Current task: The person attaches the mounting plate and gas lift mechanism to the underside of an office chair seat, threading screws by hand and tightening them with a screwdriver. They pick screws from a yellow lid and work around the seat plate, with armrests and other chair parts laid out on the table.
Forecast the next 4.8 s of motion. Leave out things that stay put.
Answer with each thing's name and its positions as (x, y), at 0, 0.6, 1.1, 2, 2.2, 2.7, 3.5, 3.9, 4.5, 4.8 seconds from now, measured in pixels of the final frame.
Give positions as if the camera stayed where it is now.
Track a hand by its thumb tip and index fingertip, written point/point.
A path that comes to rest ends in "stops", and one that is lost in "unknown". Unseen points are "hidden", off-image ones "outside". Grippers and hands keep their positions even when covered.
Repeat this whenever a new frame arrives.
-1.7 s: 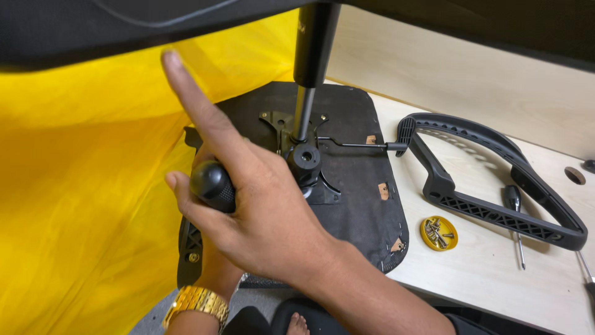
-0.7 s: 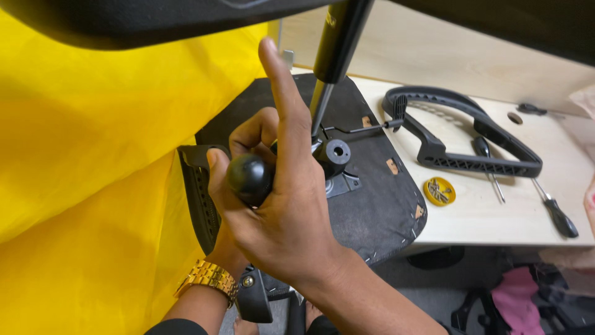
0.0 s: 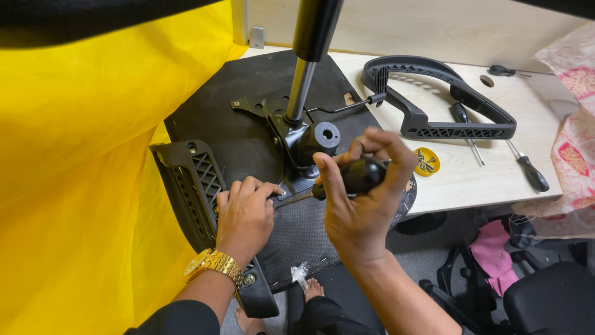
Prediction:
black-handled screwdriver: (337, 183) (324, 148) (338, 145) (315, 158) (311, 155) (315, 155) (295, 148) (330, 156) (326, 159) (306, 152)
left hand: (272, 203)/(280, 193) (270, 206)/(278, 198) (269, 205)/(278, 200) (283, 207)/(278, 202) (282, 205)/(276, 200) (278, 202)/(276, 196) (276, 205)/(275, 201) (274, 208)/(273, 206) (277, 205)/(277, 199) (278, 205)/(275, 200)
right hand: (317, 159)/(366, 135) (313, 137)/(336, 108) (342, 131)/(347, 93) (309, 160)/(298, 119) (304, 154)/(300, 114) (313, 150)/(313, 110) (290, 153)/(291, 107) (331, 152)/(342, 107) (322, 165)/(320, 127) (290, 159)/(290, 133)

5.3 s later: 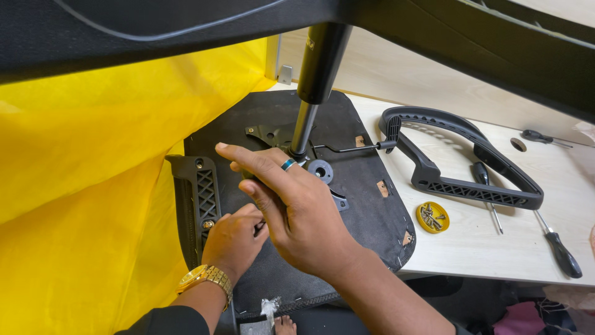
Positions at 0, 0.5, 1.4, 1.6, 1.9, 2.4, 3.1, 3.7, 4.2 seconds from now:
black-handled screwdriver: (251, 177) (290, 172) (288, 176) (282, 177) (296, 176) (316, 166) (289, 177) (308, 169) (306, 178)
right hand: (249, 188)/(230, 152) (288, 175)/(271, 142) (271, 178)/(266, 144) (270, 183)/(259, 134) (266, 187)/(279, 141) (299, 163)/(305, 129) (270, 190)/(270, 144) (295, 166)/(299, 134) (291, 174)/(297, 140)

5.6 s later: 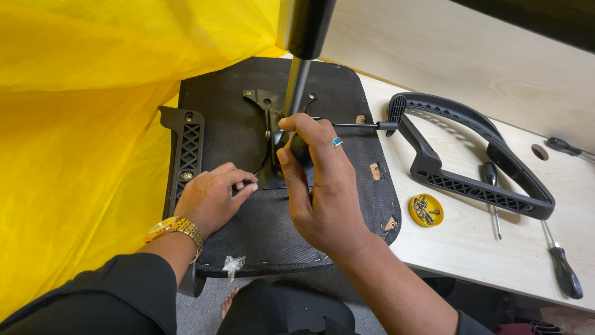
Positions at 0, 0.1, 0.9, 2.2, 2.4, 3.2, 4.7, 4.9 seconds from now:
black-handled screwdriver: (297, 152) (300, 154) (305, 166) (329, 157) (318, 155) (295, 135) (332, 172) (336, 177)
right hand: (283, 152)/(288, 123) (284, 155)/(289, 127) (287, 165)/(295, 140) (315, 146)/(330, 126) (304, 145)/(317, 122) (281, 131)/(287, 106) (317, 166)/(334, 149) (321, 170)/(338, 155)

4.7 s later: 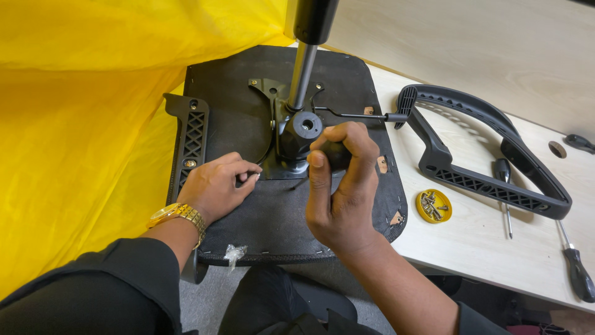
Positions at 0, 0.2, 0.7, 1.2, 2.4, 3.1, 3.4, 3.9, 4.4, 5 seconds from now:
black-handled screwdriver: (331, 158) (335, 164) (349, 164) (347, 161) (320, 167) (326, 164) (313, 176) (313, 174) (301, 179) (309, 173)
right hand: (316, 152)/(332, 134) (320, 156)/(337, 140) (352, 150)/(372, 137) (344, 150)/(367, 131) (302, 159)/(320, 142) (309, 156)/(329, 139) (292, 170)/(313, 149) (293, 166)/(313, 150) (280, 175)/(299, 158) (288, 168)/(307, 150)

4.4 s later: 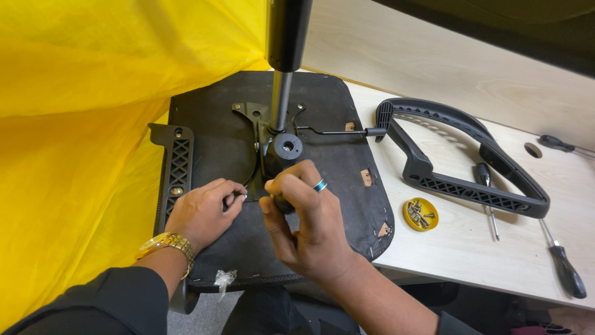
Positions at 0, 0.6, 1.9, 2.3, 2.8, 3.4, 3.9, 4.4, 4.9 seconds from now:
black-handled screwdriver: (283, 202) (290, 195) (298, 188) (306, 191) (309, 195) (299, 185) (286, 181) (288, 181) (285, 188)
right hand: (264, 198)/(278, 183) (271, 191)/(286, 175) (280, 182)/(295, 163) (288, 184)/(304, 167) (291, 188)/(307, 173) (280, 177)/(293, 163) (269, 175)/(278, 157) (271, 174)/(281, 158) (267, 181)/(278, 166)

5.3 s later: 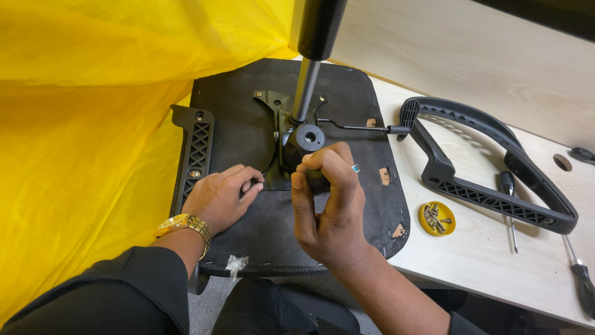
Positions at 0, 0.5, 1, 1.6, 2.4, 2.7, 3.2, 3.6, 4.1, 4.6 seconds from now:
black-handled screwdriver: (316, 181) (318, 175) (310, 176) (298, 175) (303, 176) (307, 178) (310, 181) (314, 183) (317, 181) (320, 183)
right hand: (296, 172)/(314, 161) (301, 167)/(317, 153) (291, 168)/(307, 152) (282, 165)/(293, 152) (286, 167)/(299, 153) (290, 168)/(305, 153) (293, 172)/(310, 158) (295, 173)/(313, 162) (298, 171)/(318, 159) (303, 173)/(322, 162)

